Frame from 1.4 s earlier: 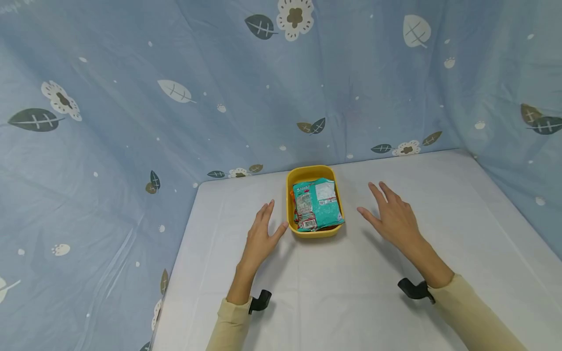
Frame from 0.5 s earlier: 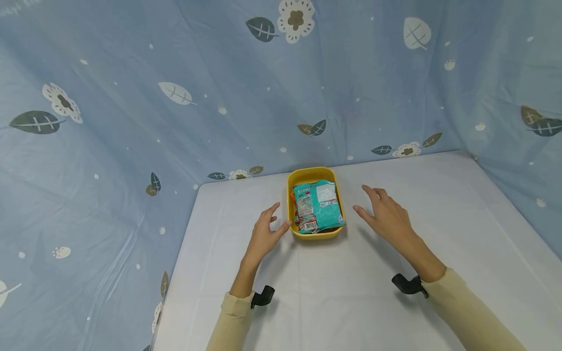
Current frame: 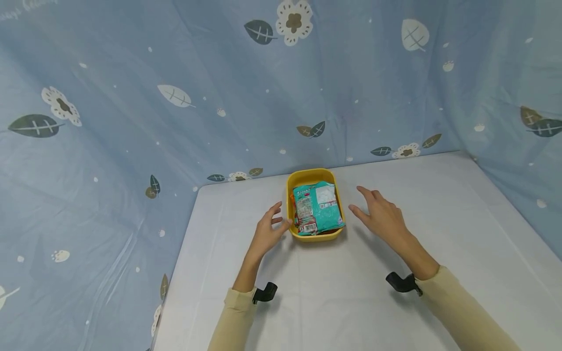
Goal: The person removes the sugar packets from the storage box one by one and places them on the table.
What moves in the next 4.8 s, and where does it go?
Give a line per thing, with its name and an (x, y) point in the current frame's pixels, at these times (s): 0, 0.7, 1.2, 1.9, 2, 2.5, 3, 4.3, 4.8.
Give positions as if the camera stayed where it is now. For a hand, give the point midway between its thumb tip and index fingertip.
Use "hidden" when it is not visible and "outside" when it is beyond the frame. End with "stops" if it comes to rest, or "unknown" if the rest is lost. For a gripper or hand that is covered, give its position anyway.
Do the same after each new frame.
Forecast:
right hand: (356, 198) (344, 199) (340, 198) (330, 197) (329, 197) (324, 197) (320, 198) (316, 203) (316, 203)

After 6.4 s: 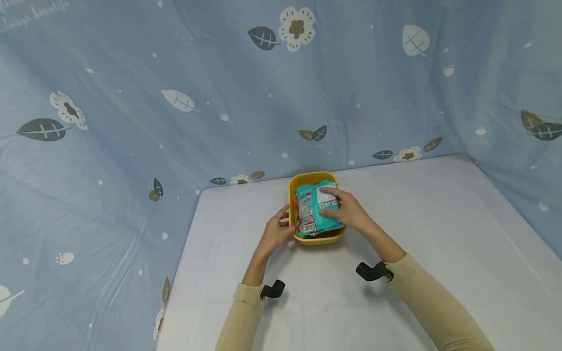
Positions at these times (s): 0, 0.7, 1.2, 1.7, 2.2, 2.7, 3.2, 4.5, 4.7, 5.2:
teal candy packet with white label: (320, 208) (323, 201) (330, 195) (337, 190) (348, 185) (356, 184) (361, 183) (367, 184) (366, 186) (366, 189)
right hand: (319, 201) (324, 193) (330, 187) (338, 182) (350, 177) (358, 176) (363, 175) (369, 176) (368, 178) (366, 181)

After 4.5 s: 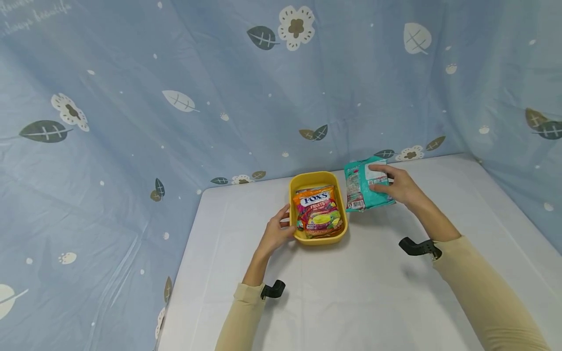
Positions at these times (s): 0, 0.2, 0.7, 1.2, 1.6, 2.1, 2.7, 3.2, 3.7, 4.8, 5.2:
teal candy packet with white label: (368, 184) (367, 186) (367, 189) (364, 193) (362, 194) (363, 197) (364, 198) stops
right hand: (370, 176) (369, 178) (367, 181) (364, 185) (362, 186) (362, 188) (362, 190) (363, 193) (366, 195) (375, 197) (378, 200)

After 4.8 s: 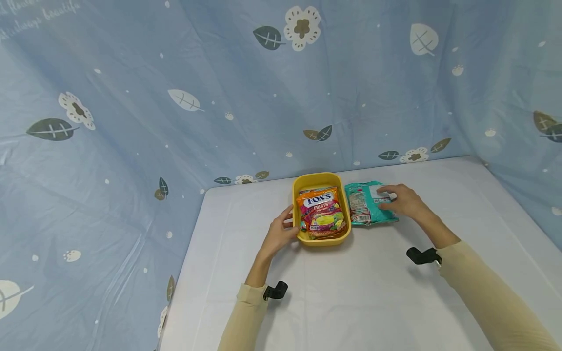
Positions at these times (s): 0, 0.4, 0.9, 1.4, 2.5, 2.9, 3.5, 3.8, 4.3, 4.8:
right hand: (379, 199) (382, 201) (384, 204) (388, 203) (382, 198) (374, 197) (361, 197) (353, 195) (343, 196) (332, 199)

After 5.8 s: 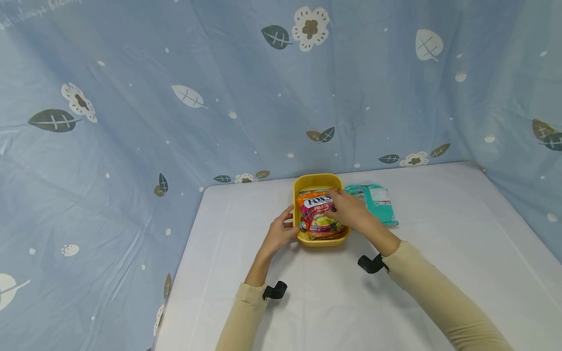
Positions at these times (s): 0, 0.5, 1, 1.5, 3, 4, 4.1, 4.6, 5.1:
right hand: (325, 205) (322, 207) (318, 208) (320, 211) (322, 217) (321, 219) (321, 219) (321, 218) (320, 215)

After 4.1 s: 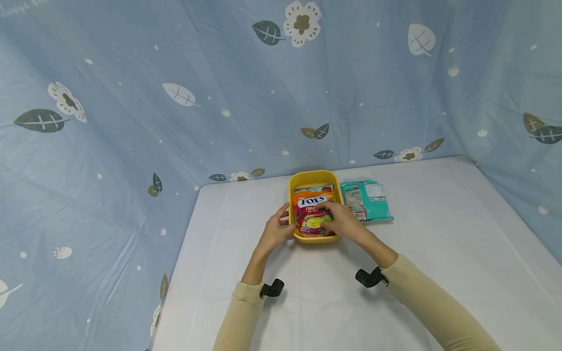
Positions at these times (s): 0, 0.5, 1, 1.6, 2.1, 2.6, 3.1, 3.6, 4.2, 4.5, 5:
orange and red Fox's Fruits candy packet: (314, 213) (314, 212) (314, 211) (315, 209) (318, 206) (320, 203) (322, 197) (325, 194) (331, 191) (335, 189) (347, 186)
right hand: (317, 217) (316, 215) (315, 212) (317, 211) (320, 208) (321, 204) (324, 197) (327, 194) (335, 190) (339, 188) (351, 185)

